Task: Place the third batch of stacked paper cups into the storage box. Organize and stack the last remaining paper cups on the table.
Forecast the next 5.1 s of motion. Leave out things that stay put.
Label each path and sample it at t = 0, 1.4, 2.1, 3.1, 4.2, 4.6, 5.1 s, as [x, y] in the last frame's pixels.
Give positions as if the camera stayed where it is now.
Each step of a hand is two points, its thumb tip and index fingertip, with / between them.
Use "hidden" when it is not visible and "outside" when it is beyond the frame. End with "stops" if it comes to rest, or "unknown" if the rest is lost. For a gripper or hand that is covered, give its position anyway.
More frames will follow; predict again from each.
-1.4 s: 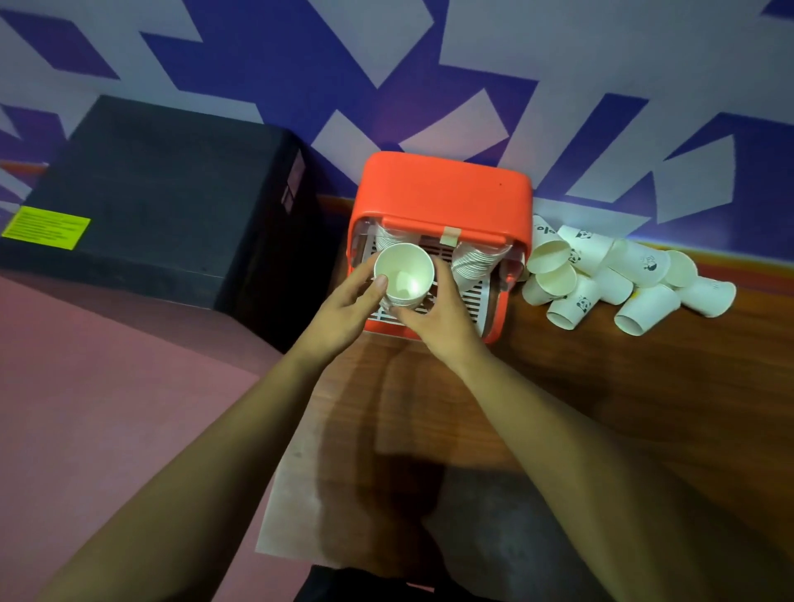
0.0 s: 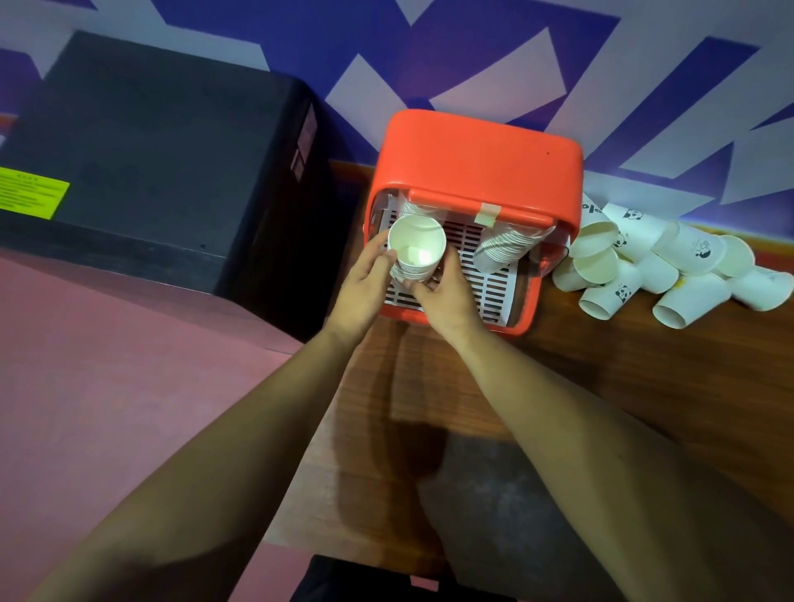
stack of white paper cups: [417, 247] [375, 248] stops
white paper cup with percent print: [592, 228] [606, 217] [621, 256] [613, 328] [676, 450] hidden hidden
white paper cup with panda pattern: [610, 290] [621, 294] [596, 325] [668, 425] [705, 431] [673, 449] [673, 449]
white paper cup with panda pattern: [634, 232] [634, 232] [634, 232] [634, 232] [634, 232] [634, 232] [625, 368]
left hand: [394, 253]/[409, 228] [588, 268]/[596, 237] [606, 276]/[588, 279] [595, 350]/[589, 346] [648, 470]/[648, 413] [619, 423]/[630, 397] [645, 379]/[691, 371]
right hand: [404, 284]/[431, 243] [621, 304]/[630, 275] [618, 322]/[621, 309] [684, 437]/[700, 436] [702, 462]/[708, 394] [677, 463]/[689, 409] [750, 359]/[752, 352]

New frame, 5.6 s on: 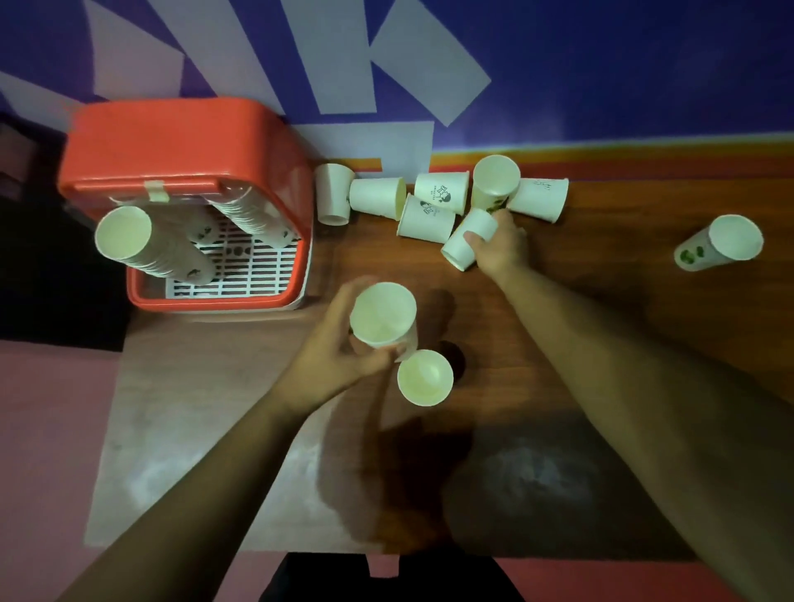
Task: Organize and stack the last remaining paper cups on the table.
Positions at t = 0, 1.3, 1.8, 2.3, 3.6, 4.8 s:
white paper cup with yellow star: [469, 240] [489, 382] [515, 382] [539, 382] [539, 382] hidden
white paper cup with green leaves: [718, 243] [718, 243] [718, 243] [719, 243] [573, 359] hidden
white paper cup with faint print: [538, 199] [538, 199] [538, 199] [544, 199] [522, 230] hidden
left hand: [401, 350]/[382, 287] [456, 379]/[470, 359] unknown
right hand: [467, 234]/[486, 225] [467, 420]/[502, 353] unknown

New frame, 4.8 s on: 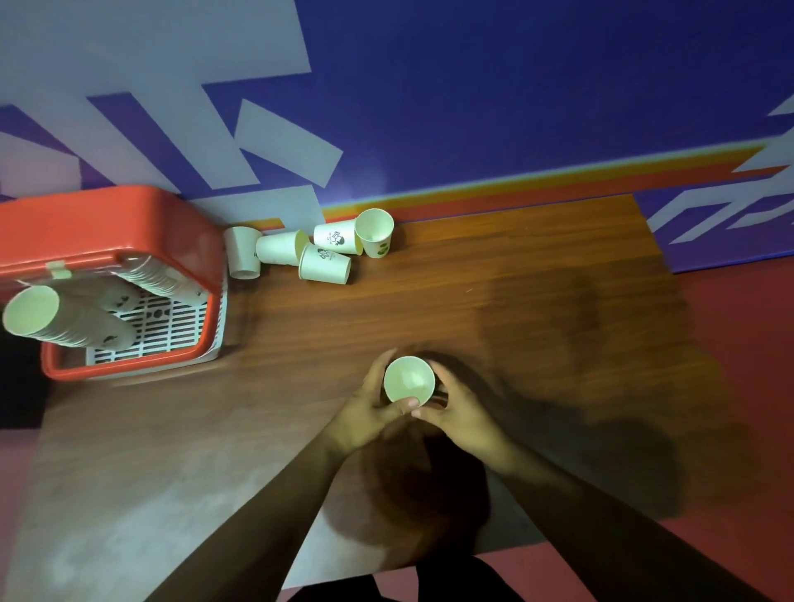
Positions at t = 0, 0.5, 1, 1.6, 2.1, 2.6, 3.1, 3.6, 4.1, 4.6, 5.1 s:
stack of white paper cups with percent print: hidden [315, 351] [269, 358] [268, 332] [238, 354] [240, 354] [251, 329] [250, 338] [239, 339] [215, 363] [209, 360]
white paper cup with green and yellow print: [375, 232] [375, 232] [388, 247] [284, 312] hidden hidden hidden hidden hidden hidden hidden
white paper cup with gray drawing: [325, 264] [325, 264] [325, 264] [325, 264] [310, 287] [273, 290] [258, 302] hidden hidden hidden hidden
white paper cup with panda logo: [336, 237] [336, 237] [336, 237] [336, 237] [336, 237] [336, 237] [336, 237] [331, 237] [244, 310] hidden hidden
plain white paper cup: [282, 248] [282, 248] [282, 248] [282, 248] [282, 248] [282, 248] [282, 248] [282, 248] [282, 248] [281, 250] [228, 306]

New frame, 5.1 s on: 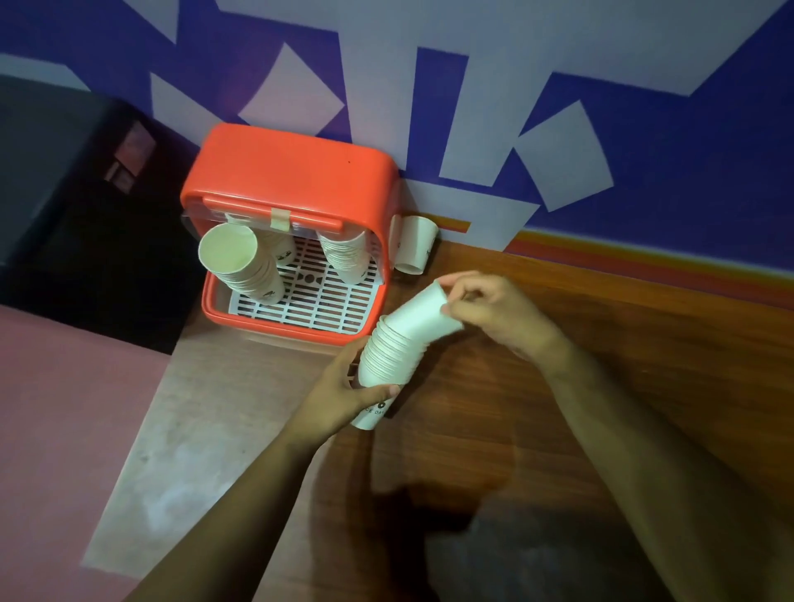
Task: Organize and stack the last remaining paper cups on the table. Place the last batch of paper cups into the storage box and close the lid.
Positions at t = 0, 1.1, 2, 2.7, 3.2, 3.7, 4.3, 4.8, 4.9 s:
stack of white paper cups with percent print: [388, 366] [324, 372] [338, 411] [286, 302] [298, 285] [290, 294] [296, 293] [317, 282] [318, 282]
plain white paper cup: [426, 314] [342, 337] hidden hidden hidden hidden hidden hidden hidden
white paper cup with small dark print: [414, 245] [419, 276] [353, 380] hidden hidden hidden hidden hidden hidden
left hand: [398, 389]/[383, 335] [328, 395]/[323, 344] [343, 454]/[327, 379] [297, 341]/[283, 282] [304, 321]/[290, 265] [293, 325]/[275, 277] [299, 322]/[280, 277] [319, 314]/[303, 266] [318, 317]/[303, 266]
right hand: [441, 310]/[446, 315] [408, 273]/[444, 252] [349, 404]/[364, 363] [282, 312]/[313, 282] [337, 276]/[328, 275] [332, 271]/[364, 256] [309, 263]/[342, 255] [324, 284]/[326, 280] [320, 282]/[330, 278]

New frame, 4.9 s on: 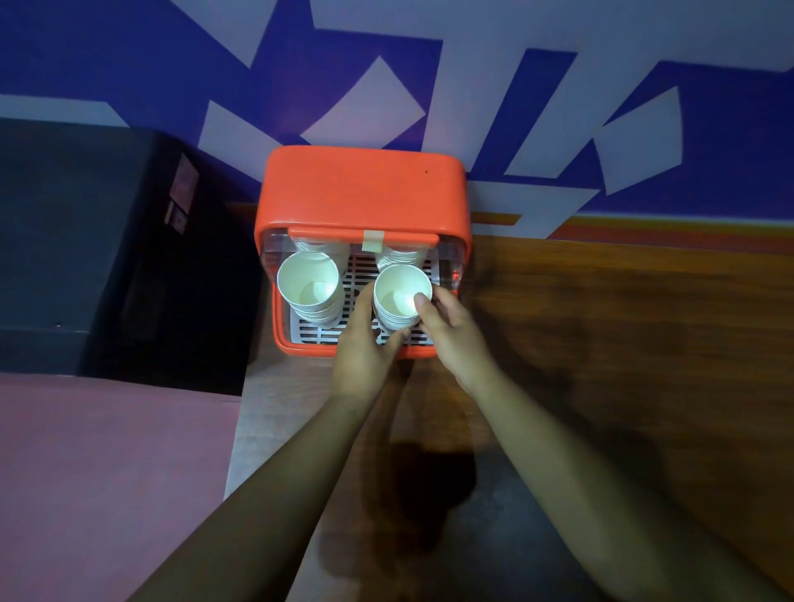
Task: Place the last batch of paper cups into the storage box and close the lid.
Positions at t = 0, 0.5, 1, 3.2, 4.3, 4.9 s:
clear storage box lid with orange handle: [363, 243] [363, 243] [363, 243] [358, 280] [359, 285] [361, 292]
left hand: [407, 333]/[383, 284] [336, 326]/[286, 296] [345, 319]/[306, 275] [327, 316]/[307, 287] [260, 285]/[297, 314] [274, 312]/[302, 322]
right hand: [413, 298]/[410, 292] [379, 339]/[425, 280] [379, 324]/[415, 286] [407, 314]/[402, 297] [428, 288]/[418, 310] [426, 316]/[421, 323]

